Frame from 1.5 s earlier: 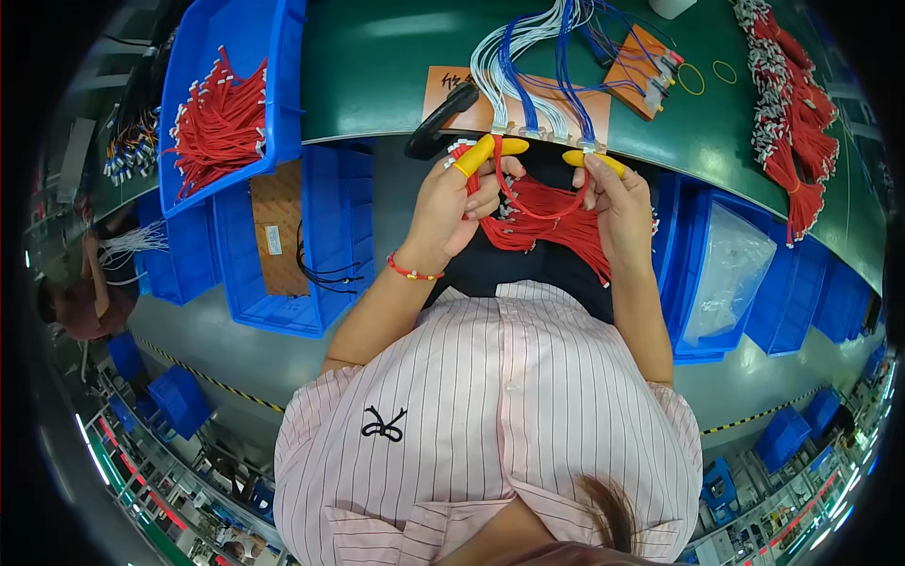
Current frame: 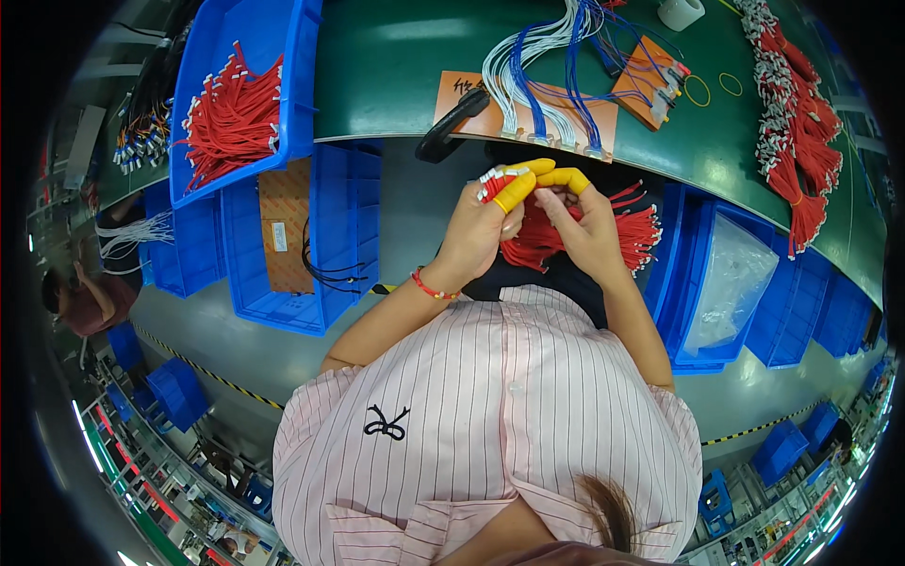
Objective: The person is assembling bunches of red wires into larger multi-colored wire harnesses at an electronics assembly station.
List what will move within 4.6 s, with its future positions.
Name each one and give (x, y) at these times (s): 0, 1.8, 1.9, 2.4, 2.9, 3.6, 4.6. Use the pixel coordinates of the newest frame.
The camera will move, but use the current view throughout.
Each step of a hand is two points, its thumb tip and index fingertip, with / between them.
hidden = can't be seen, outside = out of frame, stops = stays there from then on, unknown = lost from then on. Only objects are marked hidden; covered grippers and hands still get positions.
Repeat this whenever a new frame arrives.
small bunch of red wires: (495, 185) (477, 160) (482, 155) (480, 156) (490, 194) (476, 156) (473, 153)
red wire with white connectors: (563, 200) (547, 224) (545, 219) (547, 215) hidden hidden hidden
red wire with white connectors: hidden hidden hidden hidden (560, 198) (553, 208) (546, 220)
left hand: (522, 179)/(544, 175) (491, 149)/(521, 155) (497, 142)/(523, 150) (502, 146)/(526, 171) (519, 188)/(538, 179) (501, 152)/(515, 156) (501, 148)/(517, 149)
right hand: (542, 196)/(539, 184) (605, 169)/(586, 168) (571, 196)/(570, 182) (557, 194)/(558, 190) (565, 198)/(565, 191) (615, 201)/(609, 187) (604, 163)/(590, 166)

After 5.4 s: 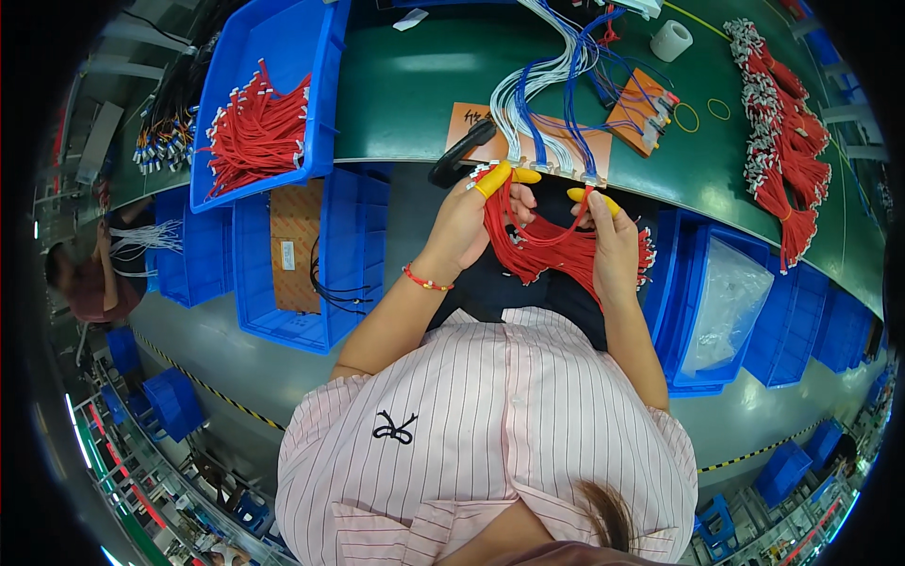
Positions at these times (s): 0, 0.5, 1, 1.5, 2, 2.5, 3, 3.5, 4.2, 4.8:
small bunch of red wires: (489, 198) (489, 178) (485, 180) (485, 183) (474, 214) (491, 214) (493, 177) (475, 202) (486, 280) (497, 288)
red wire with white connectors: (546, 241) (544, 240) (545, 243) (542, 239) (548, 240) (550, 237) (548, 238) (531, 274) hidden hidden
left hand: (500, 167)/(528, 177) (507, 169)/(532, 183) (506, 170)/(526, 181) (502, 167)/(527, 180) (475, 177)/(506, 176) (494, 175)/(520, 176) (507, 169)/(529, 174) (492, 197)/(514, 209) (467, 220)/(489, 214) (479, 220)/(494, 230)
right hand: (595, 193)/(576, 196) (591, 187)/(571, 189) (584, 204)/(567, 201) (590, 193)/(572, 189) (594, 190)/(575, 189) (599, 182)/(581, 180) (589, 190)/(567, 189) (575, 236)/(555, 238) (536, 282)/(549, 227) (535, 252)/(552, 207)

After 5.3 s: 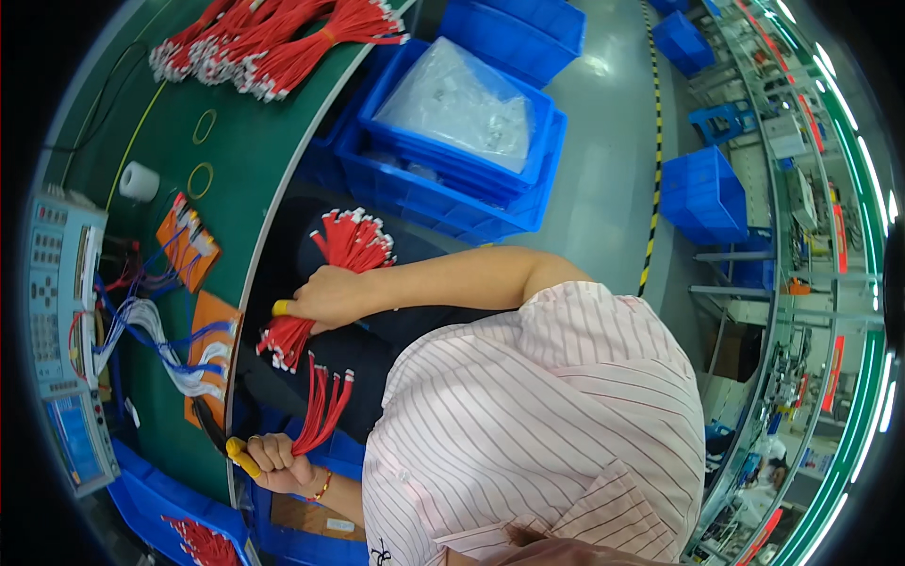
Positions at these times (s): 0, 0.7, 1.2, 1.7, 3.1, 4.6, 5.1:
small bunch of red wires: (314, 429) (292, 414) (294, 392) (281, 411) (254, 415) (262, 417) (247, 405)
large bundle of red wires: (322, 290) (327, 308) (326, 308) (325, 317) (305, 346) stops
red wire with white connectors: hidden hidden hidden hidden (280, 355) (301, 380) (297, 372)
left hand: (233, 454)/(231, 436) (292, 404)/(285, 392) (291, 371)/(276, 357) (280, 394)/(272, 383) (248, 388)/(248, 373) (252, 397)/(258, 378) (237, 388)/(250, 367)
right hand: (317, 336)/(293, 308) (306, 349)/(296, 334) (289, 328)/(282, 317) (300, 358)/(285, 348) (296, 294)/(287, 301) (256, 305)/(257, 317) (266, 315)/(267, 327)

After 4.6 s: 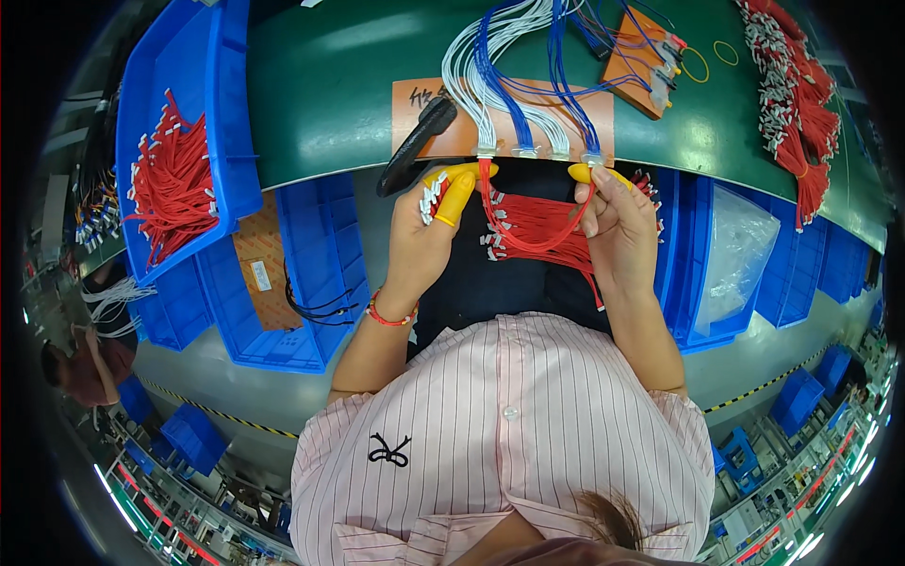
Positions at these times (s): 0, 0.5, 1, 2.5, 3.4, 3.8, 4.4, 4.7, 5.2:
small bunch of red wires: (436, 197) (454, 176) (439, 186) (448, 186) (445, 185) (446, 186) (446, 178) (453, 178) (454, 196)
red wire with white connectors: hidden hidden hidden (551, 214) (537, 238) (537, 243) (540, 236) (541, 233) (537, 250)
left hand: (467, 180)/(484, 175) (482, 161)/(514, 169) (476, 173)/(502, 188) (484, 170)/(501, 171) (483, 165)/(504, 172) (483, 166)/(503, 173) (484, 163)/(509, 167) (483, 160)/(513, 169) (483, 184)/(504, 191)
right hand: (608, 172)/(583, 169) (596, 184)/(566, 179) (595, 185)/(562, 192) (614, 211)/(607, 194) (601, 173)/(581, 171) (609, 171)/(587, 166) (598, 185)/(577, 178) (596, 174)/(570, 170) (582, 199)/(556, 203)

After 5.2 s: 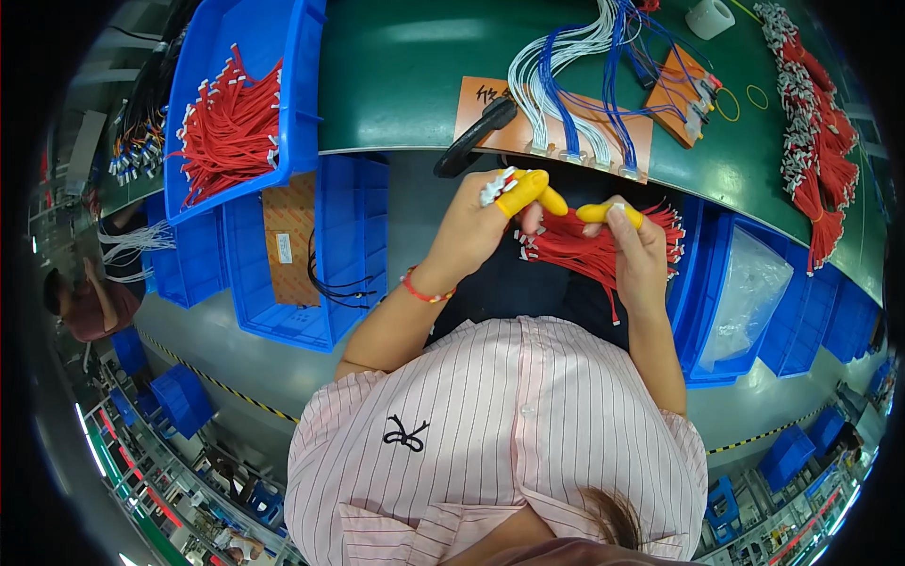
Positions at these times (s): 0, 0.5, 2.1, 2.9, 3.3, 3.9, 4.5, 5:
small bunch of red wires: (501, 188) (135, 243) hidden hidden hidden hidden hidden hidden
red wire with white connectors: hidden hidden (587, 234) (575, 249) (573, 248) (554, 257) (506, 200) (508, 206)
left hand: (529, 181)/(546, 192) (69, 402)/(102, 358) (528, 168)/(553, 179) (502, 174)/(525, 175) (528, 161)/(554, 174) (501, 168)/(530, 191) (514, 203)/(521, 191) (522, 210)/(531, 189)
right hand: (613, 210)/(590, 212) (570, 238)/(586, 200) (661, 226)/(649, 212) (636, 185)/(610, 184) (632, 195)/(607, 192) (618, 207)/(594, 207) (556, 210)/(567, 193) (562, 207)/(561, 196)

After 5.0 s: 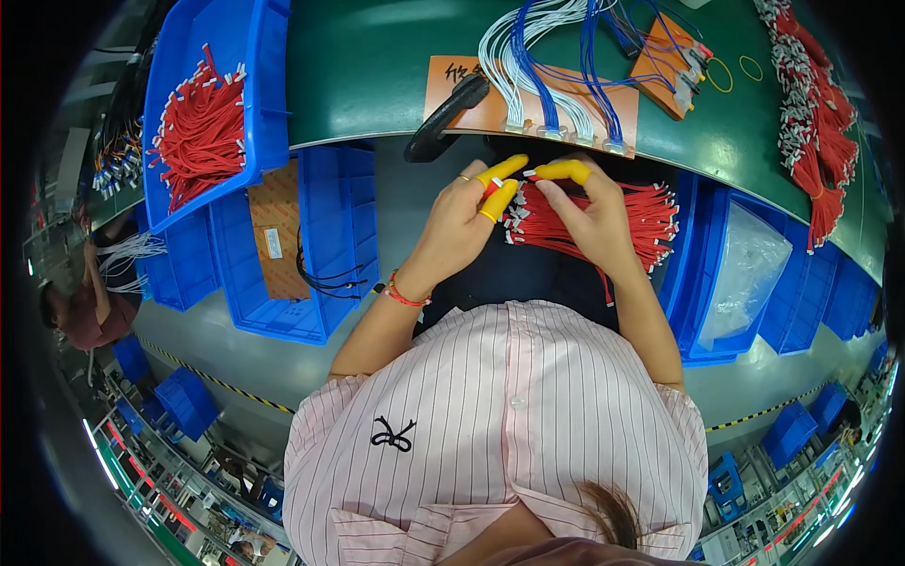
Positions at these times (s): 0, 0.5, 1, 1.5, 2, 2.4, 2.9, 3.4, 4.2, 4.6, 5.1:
red wire with white connectors: (491, 188) (471, 162) (475, 160) (464, 172) (458, 176) (468, 164) hidden hidden hidden hidden hidden
red wire with white connectors: (573, 195) (567, 201) (550, 225) (557, 215) (560, 217) (557, 225) (559, 220) (491, 194) hidden hidden hidden
left hand: (505, 191)/(514, 169) (504, 149)/(530, 158) (510, 144)/(532, 147) (497, 164)/(512, 158) (488, 168)/(503, 167) (499, 155)/(517, 156) (511, 139)/(540, 151) (421, 154)/(460, 162) (522, 190)/(538, 171) (503, 150)/(532, 164) (510, 146)/(536, 154)
right hand: (547, 187)/(546, 175) (628, 212)/(621, 201) (610, 183)/(594, 175) (623, 164)/(612, 158) (626, 164)/(616, 159) (626, 160)/(613, 156) (620, 156)/(587, 154) (572, 183)/(563, 181) (562, 191)/(566, 180) (578, 211)/(574, 200) (663, 201)/(653, 191)

